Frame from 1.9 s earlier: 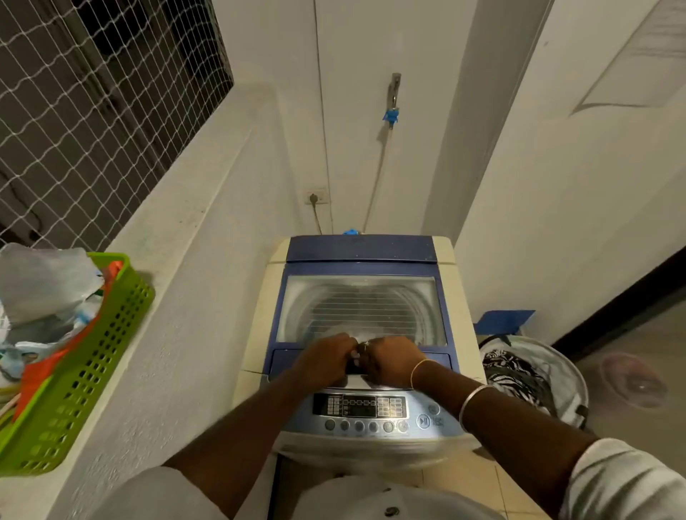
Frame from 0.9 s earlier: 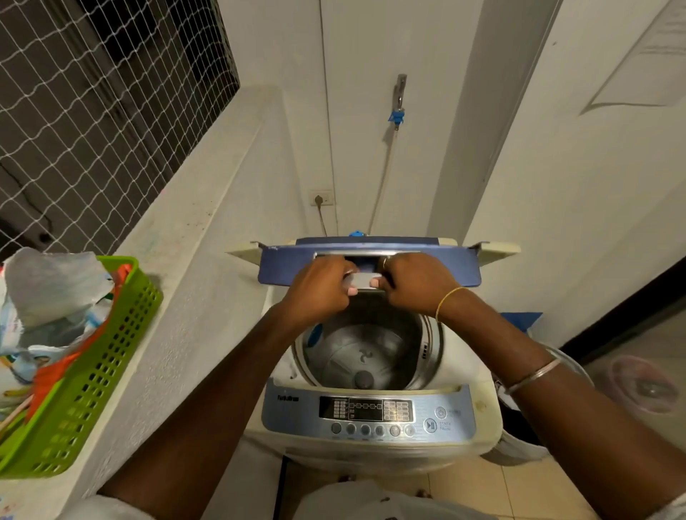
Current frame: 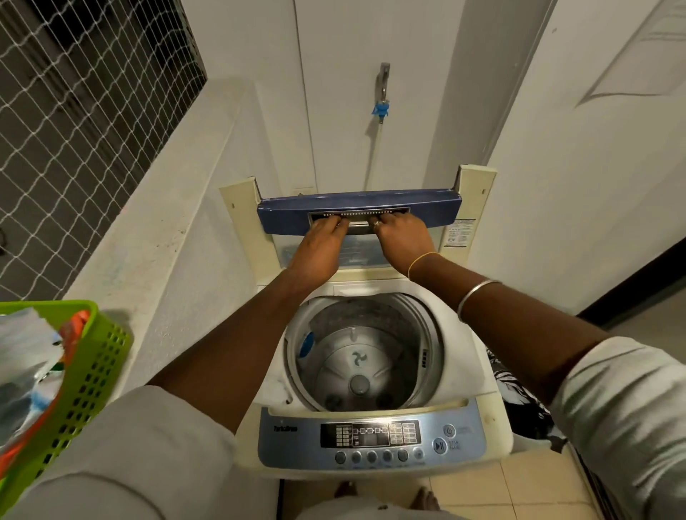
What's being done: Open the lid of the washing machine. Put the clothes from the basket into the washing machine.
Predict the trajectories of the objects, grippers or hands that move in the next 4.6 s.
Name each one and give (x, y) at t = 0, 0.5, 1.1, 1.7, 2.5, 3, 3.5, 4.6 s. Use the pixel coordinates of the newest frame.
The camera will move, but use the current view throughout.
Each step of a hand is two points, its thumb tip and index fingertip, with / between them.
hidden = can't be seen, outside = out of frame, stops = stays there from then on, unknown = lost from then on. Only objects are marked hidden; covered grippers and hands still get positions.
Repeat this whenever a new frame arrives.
black-and-white patterned and dark green clothes: (514, 395) (514, 395) (514, 395) (514, 395) (514, 395) (514, 395) (514, 395) (536, 358)
left hand: (333, 253)/(347, 219) (341, 252)/(351, 222) (380, 355)/(367, 324) (389, 407)/(370, 368) (447, 388)/(434, 357) (552, 351)/(543, 337) (521, 374)/(512, 366) (544, 377)/(511, 352)
right hand: (385, 240)/(380, 224) (387, 265)/(374, 237) (414, 366)/(421, 328) (429, 418)/(435, 370) (471, 381)/(466, 357) (539, 360)/(532, 354) (526, 369)/(520, 357) (544, 358)/(550, 358)

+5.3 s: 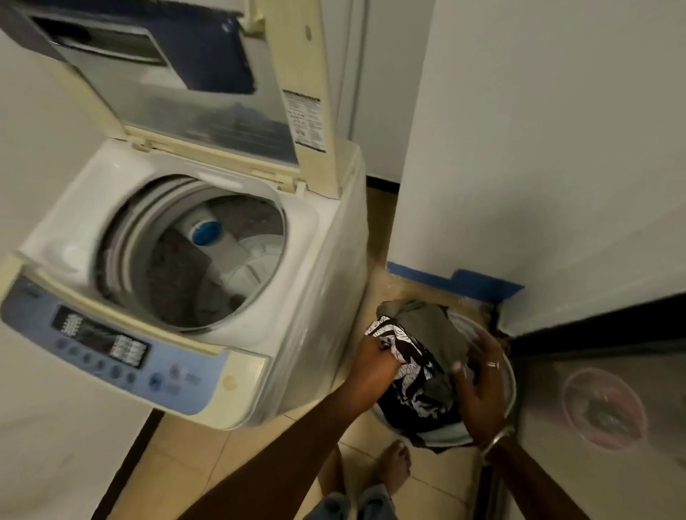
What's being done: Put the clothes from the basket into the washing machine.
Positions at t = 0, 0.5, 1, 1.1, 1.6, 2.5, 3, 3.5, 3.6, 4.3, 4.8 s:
black-and-white patterned and dark green clothes: (418, 359) (326, 253) (213, 248) (229, 255) (301, 275) (235, 263) (250, 282) (252, 271) (237, 267) (239, 277) (239, 277)
left hand: (400, 345)/(409, 337) (222, 220)/(251, 207) (116, 221)/(134, 226) (135, 237)/(148, 241) (212, 276)/(224, 246) (152, 241)/(164, 226) (259, 290)/(273, 272) (174, 239)/(174, 230) (146, 224)/(147, 215) (230, 219)/(235, 211) (386, 300)/(393, 300)
right hand: (451, 358)/(470, 330) (339, 296)/(341, 293) (144, 189)/(144, 177) (130, 207)/(138, 186) (249, 280)/(275, 236) (184, 234)/(199, 217) (266, 282)/(281, 270) (182, 231)/(187, 225) (153, 210)/(154, 207) (251, 231)/(254, 228) (399, 304)/(398, 312)

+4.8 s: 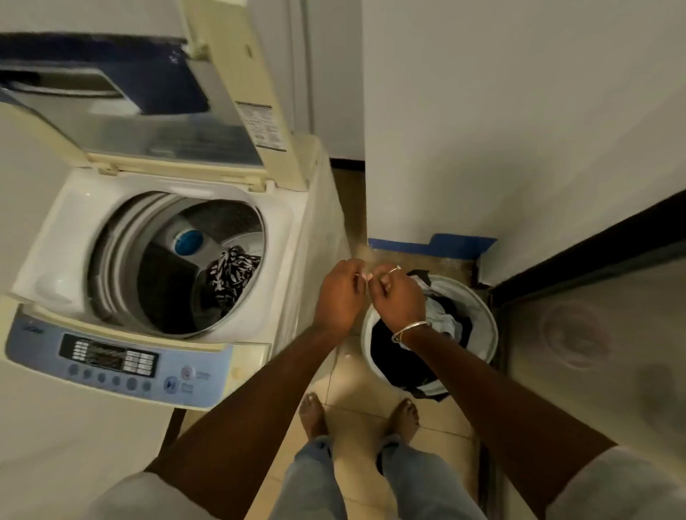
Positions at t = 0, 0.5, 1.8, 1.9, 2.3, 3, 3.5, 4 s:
light grey and blue garment: (442, 318) (419, 322) hidden hidden (152, 168) (220, 277) stops
black trousers: (401, 359) (401, 359) (401, 359) (401, 359) (401, 359) (401, 359) (401, 359) (408, 338)
left hand: (361, 274)/(368, 272) (400, 324)/(398, 320) unknown
right hand: (373, 275)/(374, 282) (407, 321)/(415, 307) unknown

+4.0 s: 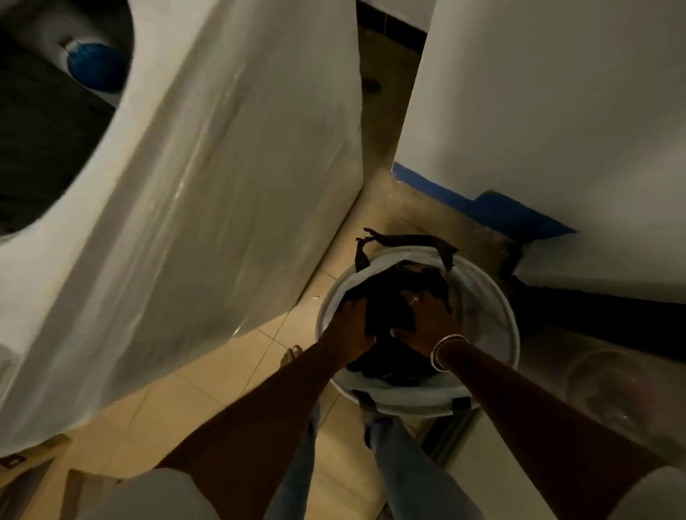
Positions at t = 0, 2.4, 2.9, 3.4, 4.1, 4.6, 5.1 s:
black trousers: (388, 327) hidden outside outside outside hidden outside

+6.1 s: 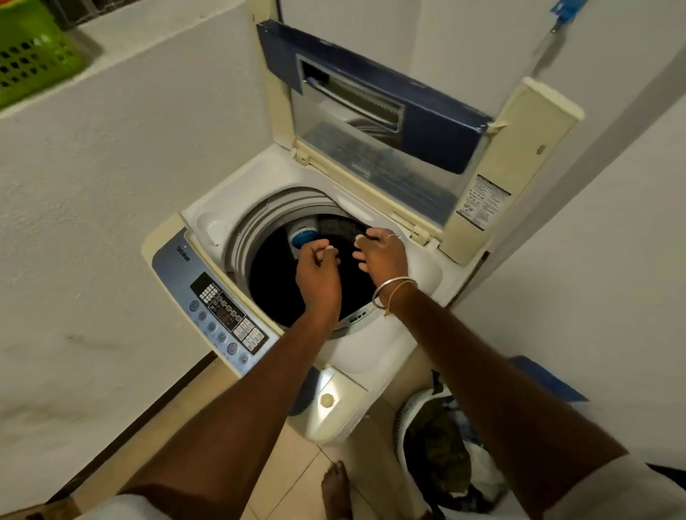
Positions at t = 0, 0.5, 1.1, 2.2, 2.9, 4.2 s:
olive green garment: (442, 450) (442, 450) (446, 428) (498, 400) (301, 205) hidden
cream garment: (485, 472) (485, 472) (485, 472) (485, 472) (485, 472) (466, 451)
left hand: (333, 251)/(335, 244) (501, 332)/(501, 328) (438, 443)/(436, 430) (494, 392)/(488, 384) (293, 219)/(287, 207) (462, 454)/(460, 438)
right hand: (362, 239)/(365, 234) (507, 338)/(504, 342) (452, 440)/(459, 430) (498, 423)/(524, 398) (310, 247)/(346, 204) (477, 452)/(495, 447)

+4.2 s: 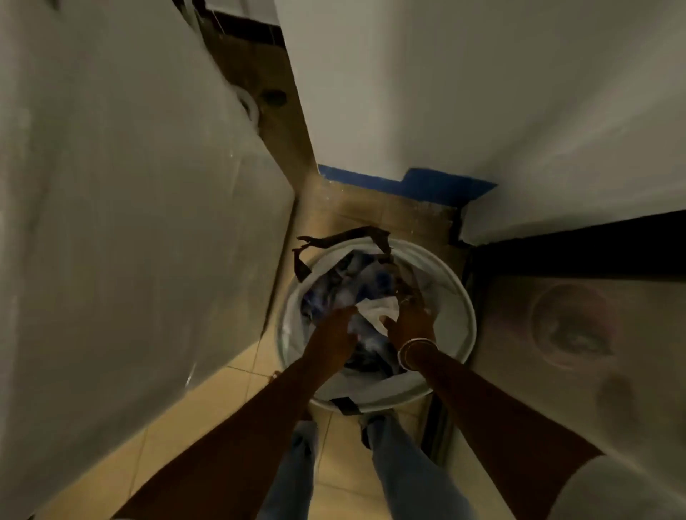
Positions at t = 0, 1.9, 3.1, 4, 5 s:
cream garment: (377, 312) outside outside stops
blue plaid shirt: (348, 287) (348, 287) (348, 287) (345, 312) hidden

